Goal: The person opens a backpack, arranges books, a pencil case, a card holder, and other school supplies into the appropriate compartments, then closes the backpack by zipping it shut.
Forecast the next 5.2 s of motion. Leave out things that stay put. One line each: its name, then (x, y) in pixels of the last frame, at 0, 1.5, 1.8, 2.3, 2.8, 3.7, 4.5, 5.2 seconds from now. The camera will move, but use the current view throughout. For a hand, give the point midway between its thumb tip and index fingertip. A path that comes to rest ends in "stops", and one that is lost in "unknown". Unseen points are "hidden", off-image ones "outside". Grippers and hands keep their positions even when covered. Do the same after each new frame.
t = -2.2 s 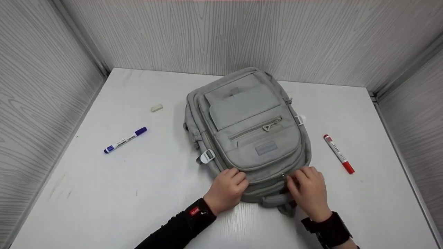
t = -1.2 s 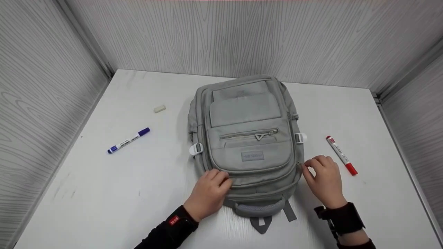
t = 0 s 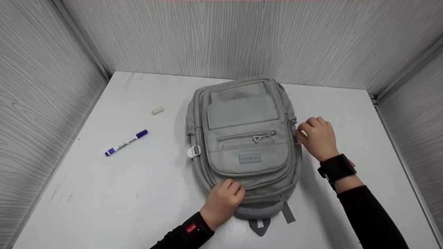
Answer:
left hand: (236, 185) (236, 185) (237, 184) (237, 183) (238, 181) (237, 181) (249, 183) (220, 176)
right hand: (295, 127) (284, 106) (285, 110) (292, 132) (293, 162) (246, 186) (262, 169) (258, 168)

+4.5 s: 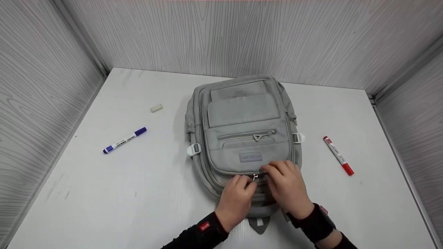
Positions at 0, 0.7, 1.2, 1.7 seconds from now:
left hand: (250, 181) (220, 175) (195, 155) (192, 124)

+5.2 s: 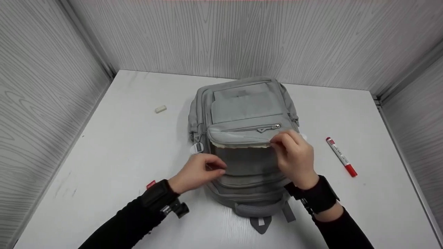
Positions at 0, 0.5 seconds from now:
left hand: (221, 164) (162, 119)
right hand: (270, 138) (281, 136)

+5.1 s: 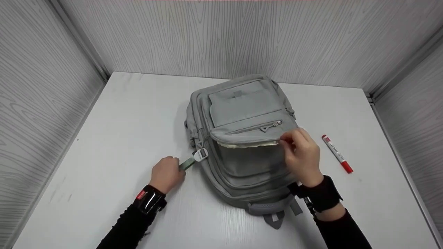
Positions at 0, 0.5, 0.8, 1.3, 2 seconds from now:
flat green stationery item: (187, 164) (212, 165) (243, 158) (244, 156) (247, 153)
left hand: (177, 168) (200, 168) (231, 162) (240, 156) (233, 135)
right hand: (280, 136) (280, 135) (280, 135) (279, 137) (295, 141)

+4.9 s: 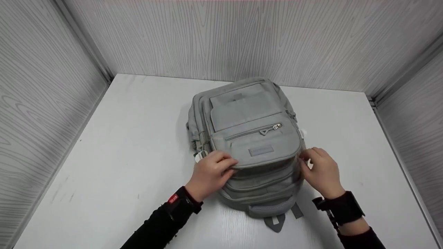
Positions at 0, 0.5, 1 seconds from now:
left hand: (233, 162) (232, 166) (203, 139)
right hand: (295, 153) (274, 158) (274, 158)

